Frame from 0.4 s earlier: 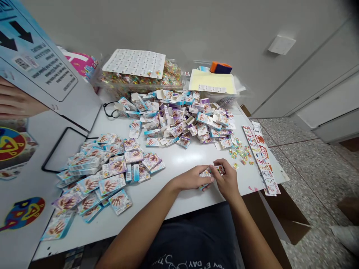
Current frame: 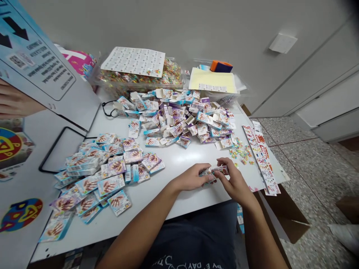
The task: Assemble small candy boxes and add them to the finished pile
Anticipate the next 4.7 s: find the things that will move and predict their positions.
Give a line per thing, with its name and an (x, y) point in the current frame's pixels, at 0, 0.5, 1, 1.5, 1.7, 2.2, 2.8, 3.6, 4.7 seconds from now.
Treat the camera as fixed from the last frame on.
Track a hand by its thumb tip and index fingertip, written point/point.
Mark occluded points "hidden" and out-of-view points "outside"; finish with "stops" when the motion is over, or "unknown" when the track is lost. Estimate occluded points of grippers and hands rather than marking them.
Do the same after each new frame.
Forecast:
small printed candy box: (206, 175) (209, 173) (209, 174) (208, 176) (209, 174) (212, 168) (206, 167) (205, 175) (204, 174)
colorful sticker strip: (220, 170) (222, 172) (224, 174) (225, 177) (222, 174) hidden hidden hidden hidden
left hand: (217, 177)/(214, 178) (218, 174)/(218, 177) (219, 174)/(218, 180) (218, 177)/(218, 180) (217, 171)/(219, 180) (210, 161)/(218, 167) (208, 162)/(211, 165) (207, 162)/(206, 167) (208, 168)/(208, 165)
right hand: (216, 170)/(215, 165) (226, 173)/(221, 171) (221, 176)/(219, 176) (223, 179)/(221, 177) (218, 178)/(216, 171) (214, 173)/(209, 162) (208, 170)/(209, 160) (208, 167)/(208, 164) (211, 170)/(209, 169)

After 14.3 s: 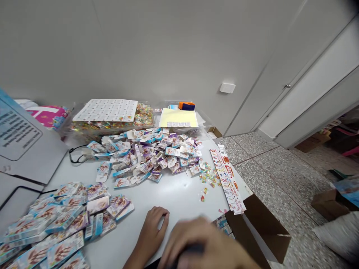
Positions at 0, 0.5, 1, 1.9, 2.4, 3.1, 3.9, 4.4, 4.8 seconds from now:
colorful sticker strip: (225, 179) (225, 179) (225, 178) (223, 171) (184, 239) (182, 243) (207, 208) (204, 196) (207, 201)
left hand: (168, 214)/(169, 217) (168, 215)/(169, 218) (169, 216)/(170, 218) (169, 216)/(170, 218) (182, 238)/(190, 236) (180, 250)/(184, 254) (197, 179)/(201, 176) (194, 176)/(197, 170) (179, 199)/(183, 193)

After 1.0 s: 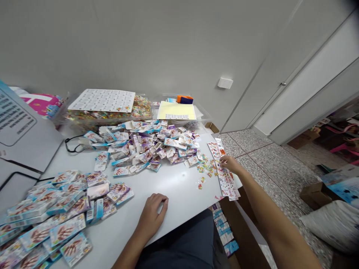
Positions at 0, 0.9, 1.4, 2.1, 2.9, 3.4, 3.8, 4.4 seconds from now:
small printed candy box: hidden hidden hidden hidden hidden hidden (178, 183) (177, 197)
colorful sticker strip: (222, 169) (220, 162) (184, 217) (181, 223) (205, 192) (202, 184) (204, 188) (186, 195)
left hand: (168, 201)/(169, 203) (168, 201)/(170, 203) (182, 218)/(188, 217) (179, 229)/(183, 233) (195, 166)/(199, 165) (193, 166)/(195, 160) (178, 187)/(182, 181) (184, 205)/(184, 198)
right hand: (219, 163)/(219, 161) (224, 161)/(223, 162) (199, 221)/(189, 216) (185, 214)/(181, 213) (210, 188)/(209, 183) (197, 187)/(200, 185) (201, 185)/(200, 187) (188, 192)/(186, 190)

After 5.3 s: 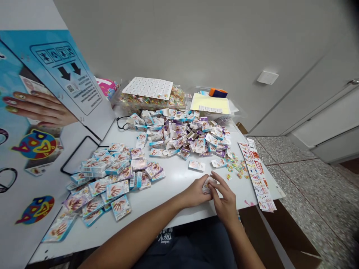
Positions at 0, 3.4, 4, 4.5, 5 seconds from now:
small printed candy box: (207, 186) hidden (158, 185) stops
colorful sticker strip: (256, 175) (256, 175) (256, 175) (255, 171) (238, 179)
left hand: (214, 197)/(214, 184) (177, 156)/(172, 150) (169, 163)/(161, 165) (171, 167)/(166, 165) (219, 198)/(216, 170)
right hand: (211, 187)/(207, 181) (268, 179)/(268, 178) (260, 171)/(258, 166) (255, 170)/(253, 167) (252, 171)/(250, 169)

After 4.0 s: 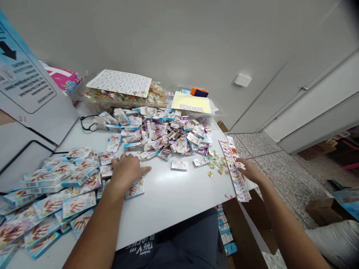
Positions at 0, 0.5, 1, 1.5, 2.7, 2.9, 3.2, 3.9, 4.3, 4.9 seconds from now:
small printed candy box: (179, 165) (179, 165) (179, 165) (179, 165) (182, 173) (182, 174) (183, 169) (185, 183) (187, 190) (187, 187)
colorful sticker strip: (234, 169) (234, 166) (218, 176) (184, 176) (218, 179) (216, 178) (212, 178) (202, 175) (198, 182) hidden
left hand: (149, 166)/(139, 169) (151, 170)/(145, 168) (199, 198)/(196, 170) (179, 166)/(191, 167) (182, 176)/(186, 166) (179, 176)/(186, 168) (182, 170)/(186, 168) (192, 189)/(192, 183) (188, 199)/(191, 191) (193, 197)/(197, 182)
right hand: (238, 166)/(236, 161) (233, 165)/(232, 163) (230, 168)/(228, 166) (183, 194)/(179, 180) (218, 178)/(213, 176) (211, 175)/(211, 172) (210, 174)/(208, 174) (199, 175)/(199, 168) (191, 181)/(192, 176) (180, 193)/(181, 167)

